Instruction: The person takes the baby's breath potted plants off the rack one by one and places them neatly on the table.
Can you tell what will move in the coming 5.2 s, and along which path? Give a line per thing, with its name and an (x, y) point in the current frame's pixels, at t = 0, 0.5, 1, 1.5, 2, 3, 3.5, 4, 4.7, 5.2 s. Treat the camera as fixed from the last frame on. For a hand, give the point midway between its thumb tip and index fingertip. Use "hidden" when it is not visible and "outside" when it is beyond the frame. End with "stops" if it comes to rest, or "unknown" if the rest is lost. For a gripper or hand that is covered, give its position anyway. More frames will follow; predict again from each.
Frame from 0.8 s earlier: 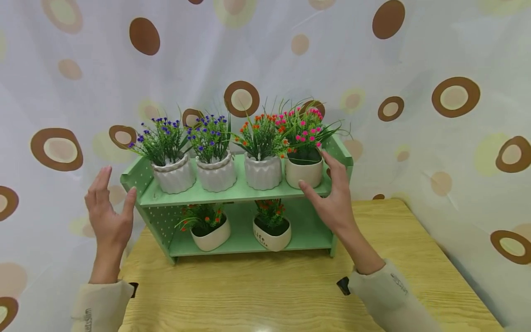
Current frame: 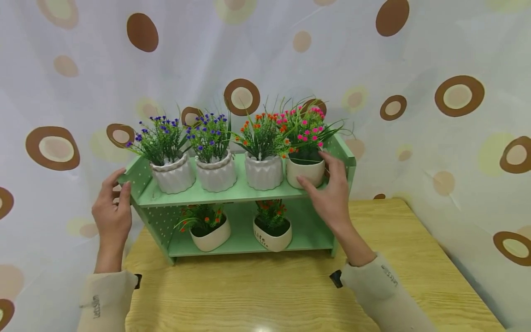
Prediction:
pink flowers in cream oval pot: (305, 159) (306, 159) (305, 159) (307, 160) (315, 167) (335, 207) (331, 248) (329, 262) (376, 251) (382, 229)
right hand: (313, 164) (312, 165) (313, 167) (315, 173) (324, 184) (349, 226) (344, 257) (342, 273) (387, 264) (390, 244)

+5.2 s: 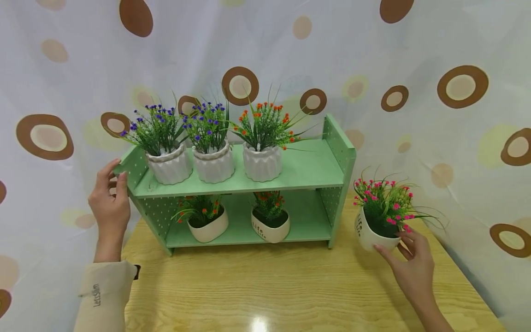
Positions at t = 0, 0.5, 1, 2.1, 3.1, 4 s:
pink flowers in cream oval pot: (380, 221) (370, 208) (361, 210) stops
right hand: (388, 236) (375, 220) (366, 219) (364, 216) (364, 216) (338, 203)

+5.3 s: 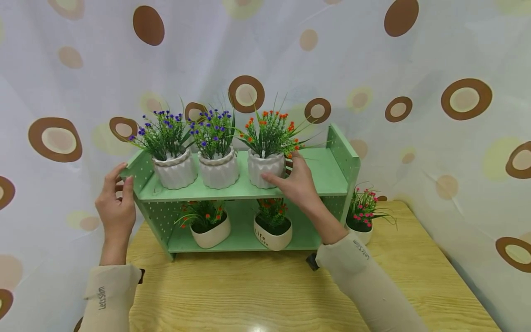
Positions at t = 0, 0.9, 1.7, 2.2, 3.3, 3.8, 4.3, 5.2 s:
orange flowers in white ribbed pot: hidden (268, 158) (272, 161) (282, 159) (310, 203) (315, 235) (312, 255) (357, 249)

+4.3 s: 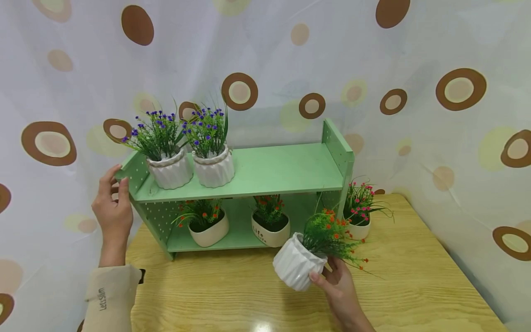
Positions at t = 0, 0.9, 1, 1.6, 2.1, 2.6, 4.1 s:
orange flowers in white ribbed pot: (309, 251) (354, 243) (359, 243) (387, 242) (413, 240) (416, 231) (398, 208)
right hand: (319, 253) (362, 247) (367, 247) (392, 247) (415, 245) (417, 235) (400, 209)

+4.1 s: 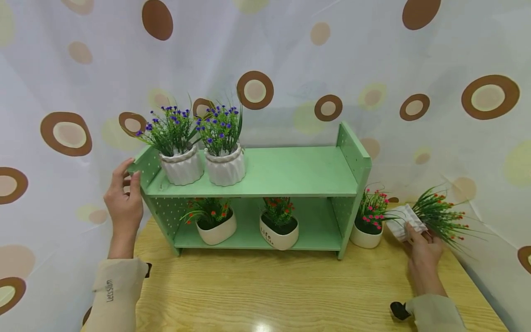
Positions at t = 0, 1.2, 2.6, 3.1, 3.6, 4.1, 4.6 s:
right hand: (415, 219) (411, 221) (413, 236) (351, 207) (256, 162) (238, 154) (235, 155)

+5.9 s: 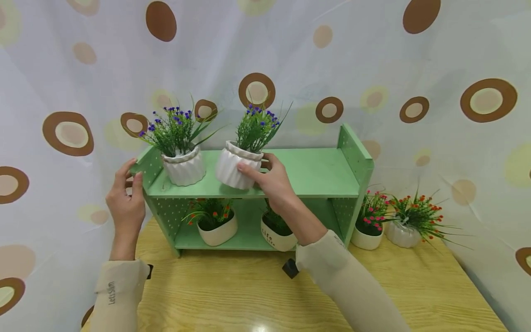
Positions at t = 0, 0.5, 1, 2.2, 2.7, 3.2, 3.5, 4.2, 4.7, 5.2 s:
purple flowers in white ribbed pot: (244, 153) (262, 160) (282, 186) (322, 248) (355, 257) (385, 255) (402, 253) (407, 252) (404, 253) (399, 255)
right hand: (255, 158) (272, 168) (291, 193) (333, 250) (361, 259) unknown

